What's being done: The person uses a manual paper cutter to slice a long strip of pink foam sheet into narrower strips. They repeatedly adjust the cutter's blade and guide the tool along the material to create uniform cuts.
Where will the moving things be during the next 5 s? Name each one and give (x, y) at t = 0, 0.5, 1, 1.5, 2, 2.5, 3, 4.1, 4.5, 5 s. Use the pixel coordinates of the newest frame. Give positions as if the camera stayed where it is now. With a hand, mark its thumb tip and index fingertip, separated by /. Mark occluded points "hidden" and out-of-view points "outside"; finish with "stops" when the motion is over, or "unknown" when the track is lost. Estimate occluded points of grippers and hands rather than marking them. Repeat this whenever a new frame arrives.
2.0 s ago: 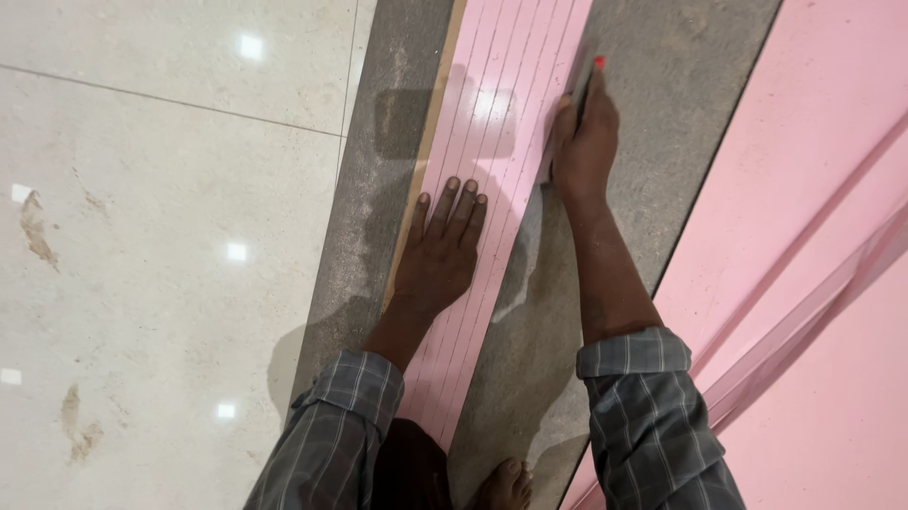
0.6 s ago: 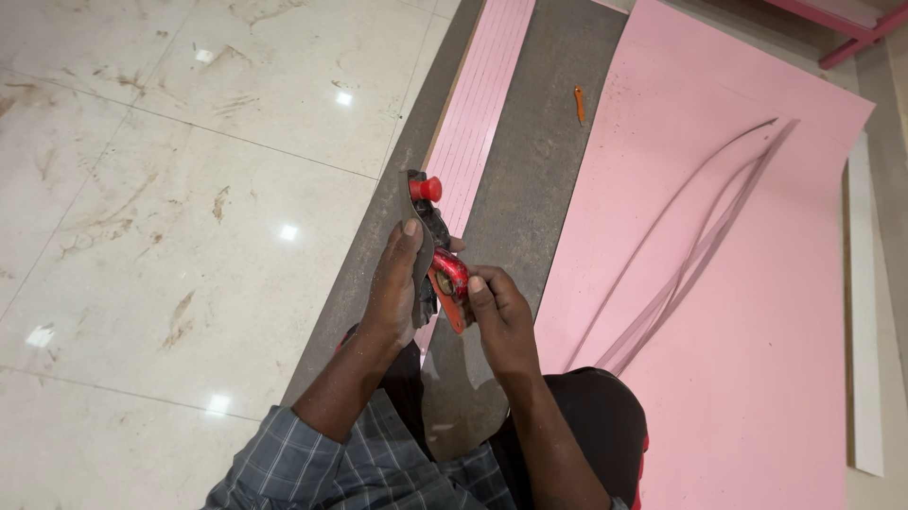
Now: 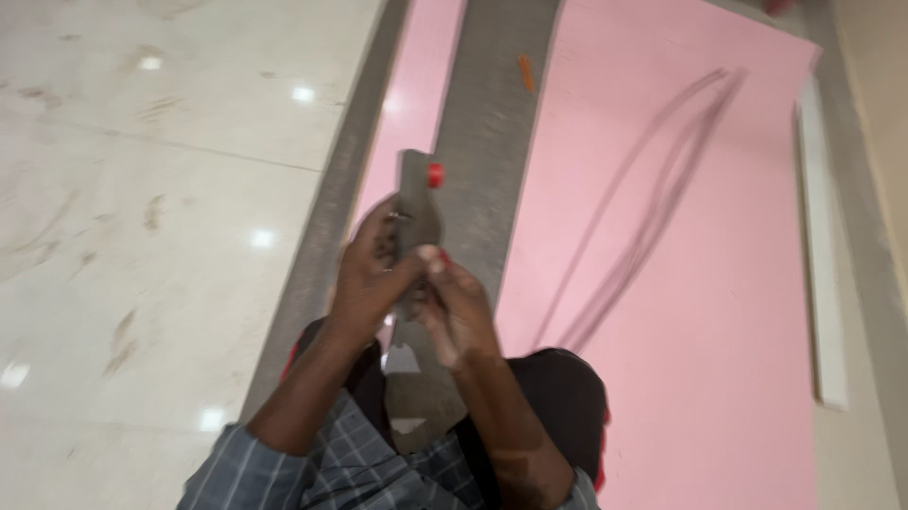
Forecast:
small metal hand plane with red knob: (418, 227) (404, 234) (390, 241) (376, 247) (481, 205) (493, 221) (490, 221) (492, 214) stops
left hand: (422, 251)/(392, 200) (133, 343)/(103, 306) unknown
right hand: (433, 261)/(413, 263) (403, 264)/(410, 246) (428, 347)/(453, 337) (557, 351)/(572, 357) (502, 247)/(477, 254) (505, 269)/(484, 265) (509, 266)/(491, 258) (516, 251)/(493, 248) (515, 251)/(494, 262) (506, 252)/(490, 258)

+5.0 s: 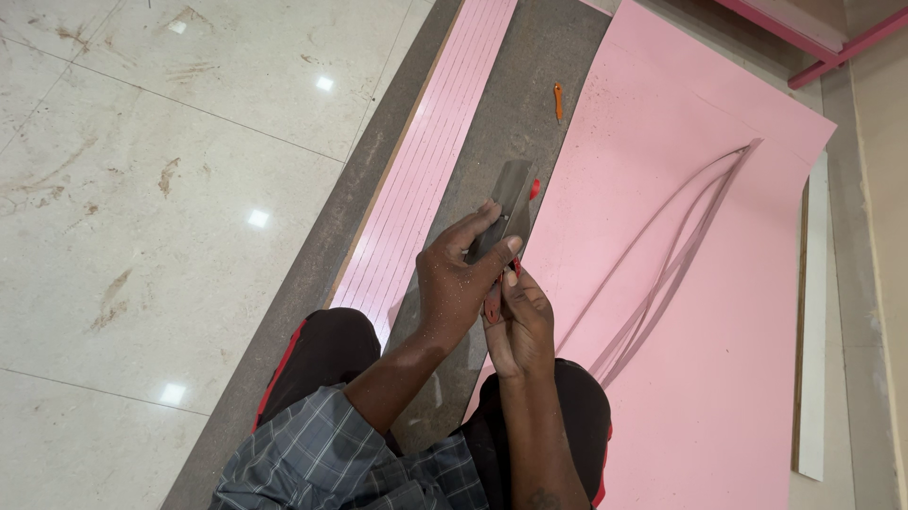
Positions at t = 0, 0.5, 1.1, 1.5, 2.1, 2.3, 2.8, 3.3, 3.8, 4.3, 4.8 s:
small metal hand plane with red knob: (506, 227) (502, 225) (496, 219) (489, 218) (491, 217) (490, 217) (492, 215) (490, 214) (492, 218) (486, 214) (482, 215)
left hand: (516, 243)/(497, 214) (512, 245)/(496, 214) (503, 239)/(489, 209) (495, 233)/(481, 205) (499, 235)/(484, 205) (499, 235)/(484, 204) (500, 233)/(485, 202) (498, 233)/(481, 201) (501, 235)/(485, 205) (495, 233)/(478, 203) (491, 232)/(475, 204)
right hand: (515, 271)/(497, 274) (511, 265)/(491, 267) (504, 266)/(491, 253) (499, 262)/(483, 250) (500, 265)/(489, 249) (501, 261)/(491, 242) (500, 263)/(490, 239) (502, 265)/(491, 244) (503, 264)/(490, 259) (500, 264)/(487, 255) (494, 265)/(483, 248)

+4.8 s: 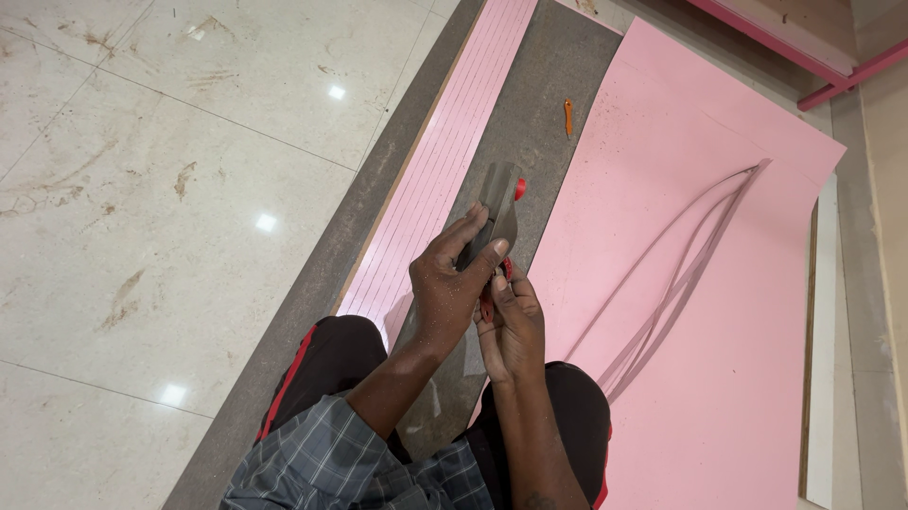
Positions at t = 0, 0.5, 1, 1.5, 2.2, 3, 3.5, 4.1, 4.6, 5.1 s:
left hand: (503, 245)/(487, 217) (503, 247)/(486, 216) (502, 246)/(486, 215) (503, 248)/(486, 215) (499, 242)/(484, 211) (499, 242)/(482, 211) (497, 240)/(481, 209) (516, 248)/(487, 204) (519, 251)/(483, 207) (519, 257)/(492, 213)
right hand: (504, 278)/(493, 261) (505, 275)/(493, 265) (505, 277)/(495, 260) (503, 276)/(497, 256) (505, 280)/(498, 258) (504, 275)/(498, 257) (507, 263)/(495, 250) (514, 267)/(502, 243) (512, 268)/(496, 252) (512, 272)/(498, 255)

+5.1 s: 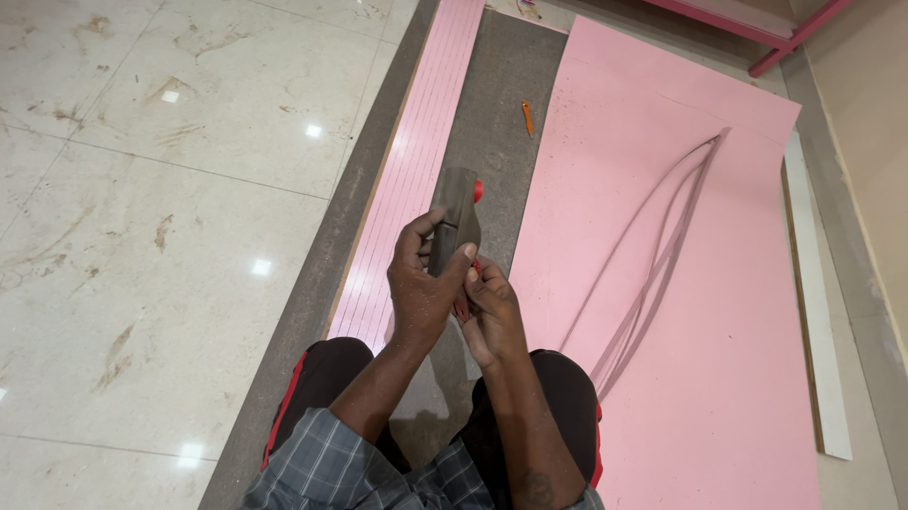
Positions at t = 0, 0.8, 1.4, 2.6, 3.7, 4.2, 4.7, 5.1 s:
small metal hand plane with red knob: (454, 237) (447, 239) (449, 245) (450, 244) (432, 252) (431, 288) (421, 299) (414, 305)
left hand: (472, 248)/(441, 211) (462, 254)/(443, 221) (459, 253)/(439, 214) (450, 248)/(436, 218) (433, 249)/(421, 227) (437, 286)/(424, 275) (404, 263)/(401, 244) (400, 250)/(403, 228)
right hand: (472, 265)/(460, 252) (455, 272)/(451, 257) (459, 277)/(458, 258) (455, 280)/(461, 265) (443, 283)/(449, 278) (418, 313)/(438, 294) (413, 309)/(428, 297) (410, 301)/(420, 298)

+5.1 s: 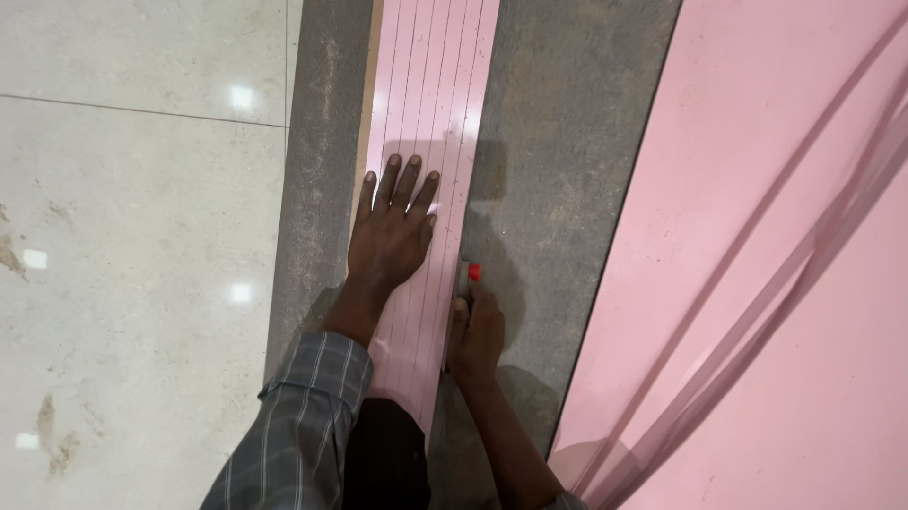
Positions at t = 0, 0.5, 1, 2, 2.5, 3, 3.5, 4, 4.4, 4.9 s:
small metal hand plane with red knob: (463, 305) (480, 207) (469, 288) (497, 121) (473, 255) (497, 106) (477, 212) (474, 217) (477, 227) (488, 144)
left hand: (431, 218)/(432, 176) (431, 220)/(432, 174) (434, 216)/(432, 169) (422, 215)/(417, 171) (422, 209)/(416, 167) (423, 212)/(418, 171) (421, 206)/(418, 165) (421, 206)/(417, 166) (421, 209)/(417, 167) (419, 213)/(414, 174)
right hand: (457, 304)/(470, 286) (485, 186)/(487, 171) (476, 252)/(474, 240) (497, 108)/(506, 94) (479, 218)/(484, 205) (479, 103)/(516, 71) (464, 211)/(492, 183) (466, 207)/(488, 181) (473, 223)/(489, 200) (483, 134)/(499, 111)

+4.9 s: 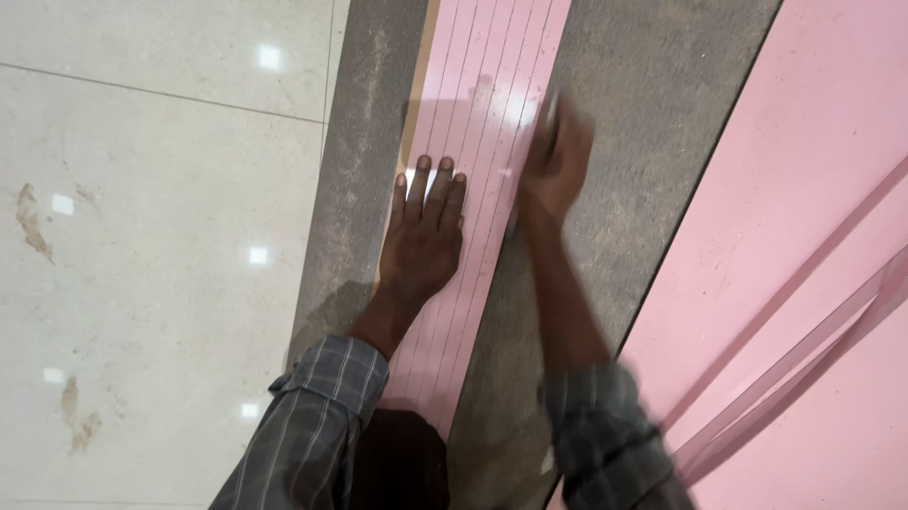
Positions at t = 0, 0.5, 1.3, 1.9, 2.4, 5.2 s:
small metal hand plane with red knob: (541, 149) (553, 120) (487, 360) (524, 187) (509, 281) (517, 236)
left hand: (459, 220)/(458, 177) (455, 212)/(458, 171) (449, 205)/(459, 167) (449, 208)/(459, 170) (447, 215)/(458, 173) (496, 51)/(513, 12)
right hand: (538, 139)/(557, 112) (544, 118)/(564, 88) (492, 327)/(506, 299) (545, 139)/(546, 138) (517, 244)/(526, 230) (526, 223)/(530, 215)

